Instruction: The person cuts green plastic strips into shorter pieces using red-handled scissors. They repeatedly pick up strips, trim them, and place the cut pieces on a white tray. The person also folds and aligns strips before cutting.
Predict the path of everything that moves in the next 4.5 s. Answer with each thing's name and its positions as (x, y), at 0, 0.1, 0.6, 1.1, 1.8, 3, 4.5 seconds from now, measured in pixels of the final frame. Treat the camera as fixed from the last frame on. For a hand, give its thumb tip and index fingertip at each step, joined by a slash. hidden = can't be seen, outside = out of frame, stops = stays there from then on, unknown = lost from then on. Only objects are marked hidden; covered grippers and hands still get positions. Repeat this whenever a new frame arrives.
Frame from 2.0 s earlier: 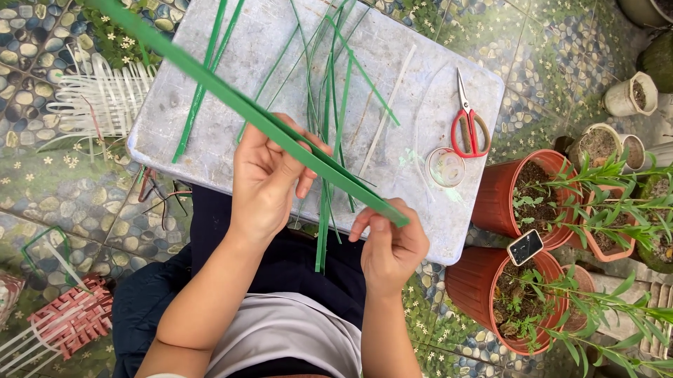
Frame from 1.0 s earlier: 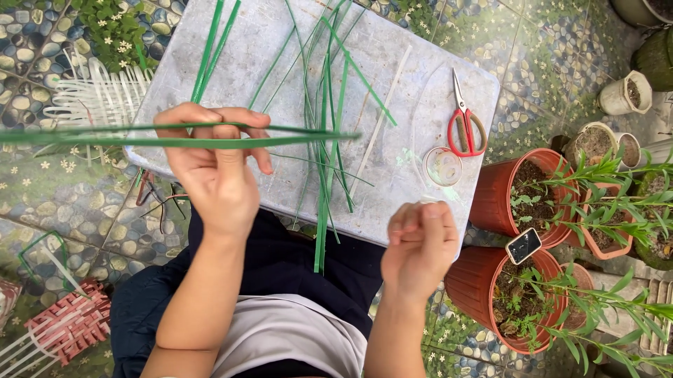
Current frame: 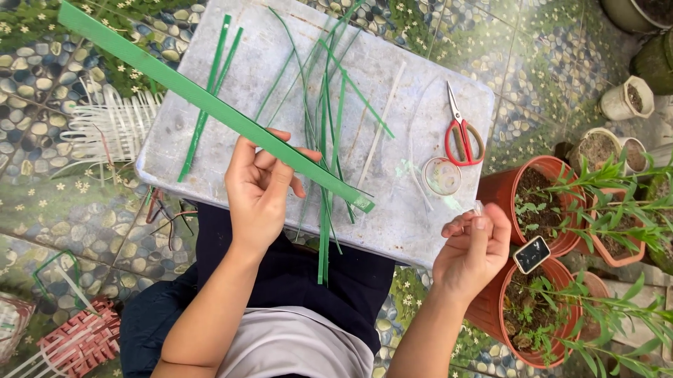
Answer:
wide folded green plastic strip: (216, 107) (217, 109) (217, 110) (220, 113) (225, 117) (231, 112) (244, 123)
small piece of clear tape: (478, 208) (475, 209) (494, 217) hidden hidden hidden hidden
left hand: (291, 154)/(285, 140) (290, 154)/(285, 141) (290, 155)/(286, 142) (290, 158)/(287, 147) (288, 158)/(285, 148) (298, 158)/(296, 146) (301, 163)/(298, 153)
right hand: (480, 221)/(490, 212) (481, 220)/(483, 212) (493, 225)/(505, 216) (511, 243)/(496, 252) (535, 277)/(488, 273) (538, 272)/(502, 275) (499, 232)/(509, 213)

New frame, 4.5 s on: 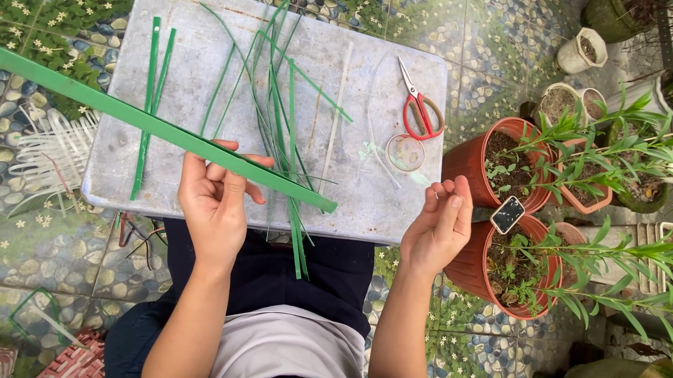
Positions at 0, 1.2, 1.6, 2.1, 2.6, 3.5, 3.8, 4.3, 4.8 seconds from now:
wide folded green plastic strip: (163, 129) (168, 128) (187, 126) (226, 136) (243, 141) (344, 122) (362, 126) (428, 158) (416, 159)
left hand: (236, 162)/(233, 152) (236, 157)/(231, 148) (246, 158)/(241, 145) (269, 166)/(268, 156) (283, 173)/(283, 167) (312, 158)/(323, 144) (324, 154)/(324, 124) (294, 245)/(296, 235) (309, 254)/(300, 259)
right hand: (457, 200)/(464, 180) (427, 203)/(423, 193) (351, 225)/(339, 220) (161, 269)/(145, 253) (86, 329)/(66, 295) (332, 203)/(316, 204) (332, 199)/(324, 211) (366, 203)/(352, 215) (349, 220)/(329, 233)

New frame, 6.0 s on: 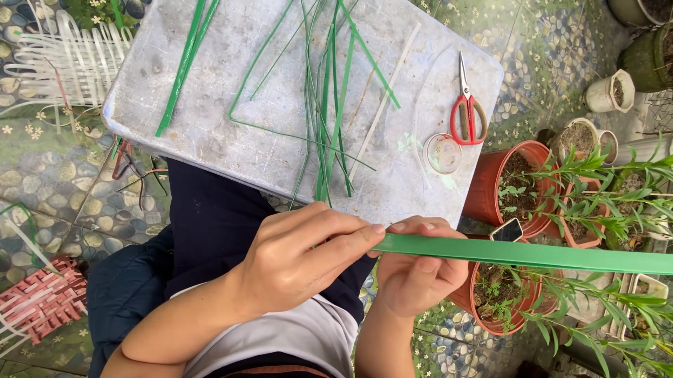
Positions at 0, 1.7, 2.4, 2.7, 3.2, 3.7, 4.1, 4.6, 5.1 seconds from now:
wide folded green plastic strip: (523, 254) (210, 206) (320, 239) (323, 231) (350, 152) (361, 146) (358, 150) (355, 158) (347, 157)
red-handled scissors: (466, 98) (466, 98) (465, 94) (503, 68) (429, 215) (414, 215) (409, 214) (405, 214) (401, 202)
left hand: (365, 238)/(381, 226) (75, 136)/(99, 170) (319, 190)/(336, 201) (337, 179)/(358, 191) (365, 131)/(391, 132) (370, 136)/(381, 109) (376, 139)/(385, 107) (362, 143)/(377, 117) (362, 146)/(362, 124)
right hand: (433, 257)/(426, 230) (489, 157)/(487, 152) (455, 119)/(472, 115) (481, 102)/(495, 98) (442, 267)/(407, 208) (426, 265)/(389, 212) (424, 260)/(389, 214) (429, 260)/(362, 260) (427, 238)/(361, 250)

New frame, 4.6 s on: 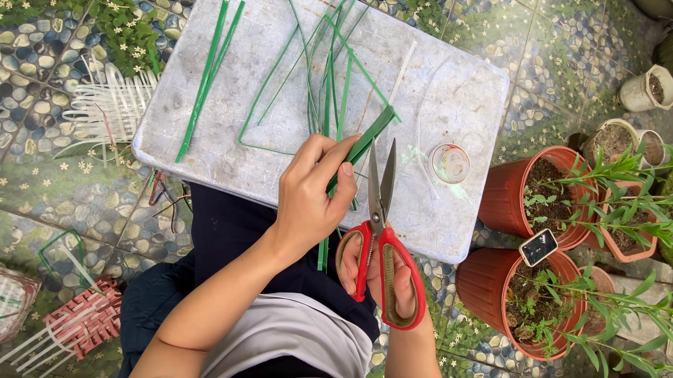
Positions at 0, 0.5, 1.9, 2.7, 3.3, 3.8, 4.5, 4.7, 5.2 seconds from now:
wide folded green plastic strip: (339, 176) (336, 176) (342, 197) (352, 198) (353, 198) (358, 182) (363, 237) (342, 219) (356, 222)
red-handled scissors: (377, 227) (377, 215) (380, 209) (382, 219) (383, 220) (402, 227) (470, 202) (524, 211) (418, 233)
left hand: (344, 162)/(358, 137) (348, 164)/(348, 144) (366, 176)/(360, 159) (370, 180)/(365, 166) (371, 188)/(367, 169) (373, 185)/(369, 166) (376, 202)/(374, 217) (350, 184)/(352, 208) (375, 214)/(359, 213)
right hand: (403, 271)/(350, 274) (405, 250)/(350, 264) (381, 229)/(358, 265) (388, 234)/(361, 273) (384, 238)/(361, 270) (406, 246)/(384, 285) (463, 216)/(424, 231) (529, 226)/(487, 221) (428, 261)/(377, 294)

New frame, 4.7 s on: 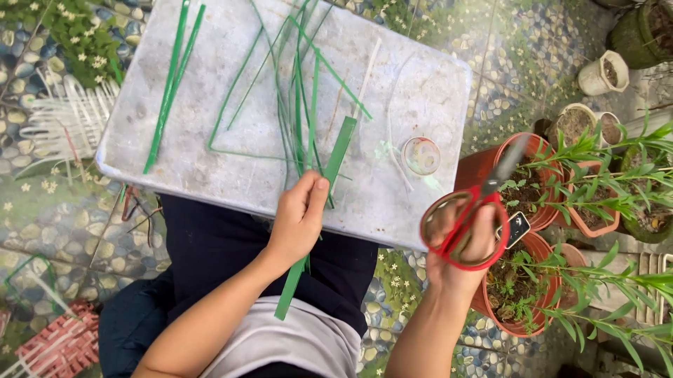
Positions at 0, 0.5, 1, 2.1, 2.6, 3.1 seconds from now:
wide folded green plastic strip: (318, 215) (331, 217) (333, 223) (328, 225) stops
red-handled scissors: (485, 193) (380, 224) (378, 243) (375, 246) (374, 246) (398, 226)
left hand: (322, 181)/(327, 204) (349, 208)/(333, 209) (345, 208)/(335, 214) (339, 213)/(330, 221) (343, 209)/(328, 208) (363, 225)/(325, 205)
right hand: (493, 207)/(455, 206) (398, 248)/(353, 285) (396, 271)/(355, 296) (389, 271)/(355, 295) (389, 271)/(354, 293) (415, 247)/(369, 279)

